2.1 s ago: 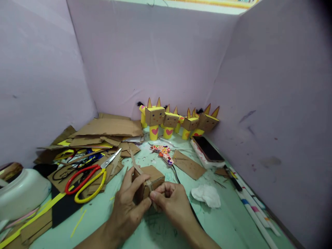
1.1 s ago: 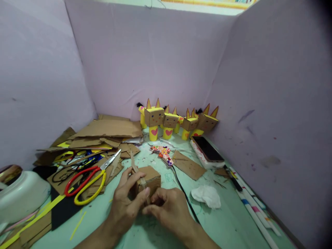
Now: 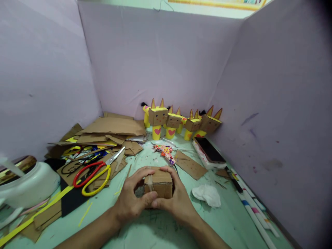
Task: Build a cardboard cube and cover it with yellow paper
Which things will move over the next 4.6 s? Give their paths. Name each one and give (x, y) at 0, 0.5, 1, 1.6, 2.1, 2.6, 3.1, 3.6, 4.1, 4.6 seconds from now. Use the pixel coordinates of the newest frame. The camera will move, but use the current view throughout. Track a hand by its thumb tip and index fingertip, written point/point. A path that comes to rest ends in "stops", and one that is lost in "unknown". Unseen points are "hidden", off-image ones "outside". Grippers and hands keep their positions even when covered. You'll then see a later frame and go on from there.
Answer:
left hand: (154, 192)/(155, 173) (155, 193)/(155, 174) (154, 193)/(154, 174) (153, 193)/(153, 173) (154, 193)/(153, 174) (153, 194)/(153, 174) (153, 194)/(152, 174) (152, 194)/(152, 174) (152, 195)/(152, 175) (153, 199)/(153, 171)
right hand: (150, 204)/(161, 171) (150, 205)/(161, 171) (150, 205)/(160, 171) (150, 210)/(161, 171) (150, 211)/(161, 171) (150, 212)/(161, 171) (151, 211)/(161, 172) (152, 212)/(161, 172) (150, 213)/(160, 173) (148, 207)/(159, 172)

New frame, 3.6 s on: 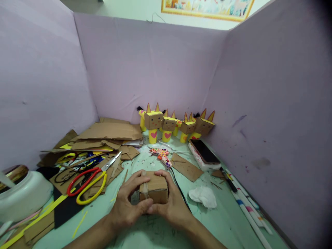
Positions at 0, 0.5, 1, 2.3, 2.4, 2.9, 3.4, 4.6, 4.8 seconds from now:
small cardboard cube: (154, 190) (154, 190) (152, 190) (159, 183) (158, 185) (159, 189) (159, 183) (152, 193) (152, 195)
thin cardboard strip: (146, 186) (145, 186) (144, 186) (147, 178) (147, 178) (145, 179) (149, 166) (100, 152) (98, 150)
left hand: (148, 199)/(148, 179) (148, 200)/(148, 180) (149, 204)/(149, 176) (131, 183)/(138, 182) (130, 181)/(137, 181) (131, 175)/(134, 174) (151, 199)/(149, 200) (102, 154)/(103, 158) (100, 151)/(99, 156)
right hand: (147, 217)/(156, 176) (146, 218)/(155, 177) (144, 212)/(155, 176) (159, 181)/(164, 167) (159, 181)/(163, 167) (155, 187)/(161, 171) (158, 181)/(166, 168) (155, 197)/(155, 173) (154, 197)/(155, 174)

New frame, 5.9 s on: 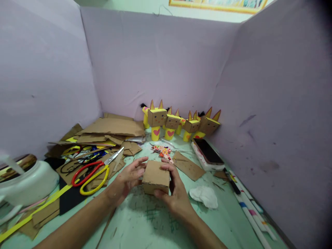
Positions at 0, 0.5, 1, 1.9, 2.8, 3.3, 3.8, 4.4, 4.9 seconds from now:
small cardboard cube: (156, 178) (155, 181) (152, 172) (161, 175) (150, 194) (158, 177) (154, 176) (154, 182) (146, 171)
left hand: (143, 169)/(149, 159) (145, 177)/(152, 165) (156, 184)/(142, 162) (159, 192)/(151, 158) (141, 163)/(148, 174) (152, 186)/(148, 154) (149, 191)/(150, 161) (143, 195)/(151, 165) (136, 180)/(142, 156)
right hand: (155, 193)/(161, 170) (153, 194)/(160, 170) (152, 184)/(164, 157) (162, 187)/(166, 159) (162, 205)/(151, 168) (166, 191)/(166, 161) (152, 189)/(164, 158) (145, 217)/(169, 156) (152, 207)/(160, 158)

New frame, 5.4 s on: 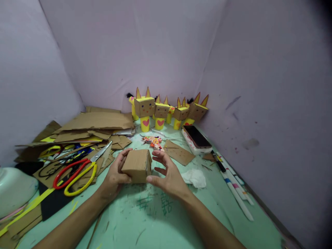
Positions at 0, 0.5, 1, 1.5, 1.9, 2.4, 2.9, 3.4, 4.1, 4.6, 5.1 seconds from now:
small cardboard cube: (137, 166) (151, 161) (143, 164) (144, 166) (147, 165) (147, 165) (146, 163) (148, 167) (142, 162) (147, 170) (148, 169)
left hand: (133, 176)/(132, 149) (144, 174)/(137, 153) (143, 175)/(133, 151) (144, 178)/(133, 151) (142, 180)/(139, 152) (146, 179)/(142, 154) (142, 181)/(135, 149) (143, 183)/(138, 151) (134, 175)/(134, 153) (141, 187)/(136, 151) (146, 187)/(139, 155)
right hand: (145, 178)/(153, 154) (148, 169)/(157, 148) (150, 169)/(152, 157) (142, 181)/(153, 151) (147, 181)/(149, 153) (147, 180)/(149, 154) (151, 175)/(146, 153) (144, 185)/(151, 149) (160, 159)/(164, 147) (145, 186)/(149, 157) (143, 188)/(156, 149)

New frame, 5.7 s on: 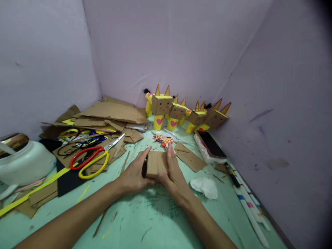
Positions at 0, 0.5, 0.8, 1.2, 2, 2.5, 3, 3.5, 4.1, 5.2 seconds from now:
small cardboard cube: (157, 165) (159, 166) (156, 168) (156, 168) (159, 169) (173, 165) (175, 166) (163, 160) (152, 161) (154, 159)
left hand: (156, 180)/(152, 147) (153, 177)/(146, 144) (135, 143)/(137, 136) (136, 146)/(139, 141) (151, 144)/(160, 151) (173, 182)/(167, 146) (176, 184)/(166, 148) (159, 153)/(155, 144) (136, 140)/(137, 134) (150, 163)/(145, 139)
right hand: (156, 174)/(169, 145) (175, 159)/(174, 142) (191, 153)/(182, 140) (160, 173)/(169, 144) (171, 161)/(168, 149) (186, 153)/(176, 147) (187, 156)/(179, 150) (184, 156)/(175, 146) (167, 173)/(167, 147) (157, 168)/(163, 145)

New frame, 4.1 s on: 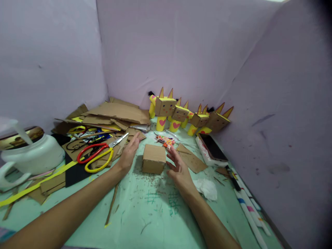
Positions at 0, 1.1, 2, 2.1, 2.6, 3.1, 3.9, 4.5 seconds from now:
left hand: (140, 138)/(140, 133) (152, 160)/(148, 138) (140, 163)/(145, 138) (140, 157)/(144, 139) (146, 150)/(144, 145) (140, 142)/(135, 139) (153, 167)/(149, 138) (152, 166)/(150, 141)
right hand: (168, 171)/(169, 147) (159, 166)/(165, 145) (187, 161)/(189, 146) (193, 157)/(198, 146) (198, 153)/(202, 146) (216, 147)/(214, 164) (164, 169)/(168, 154) (164, 167)/(166, 156)

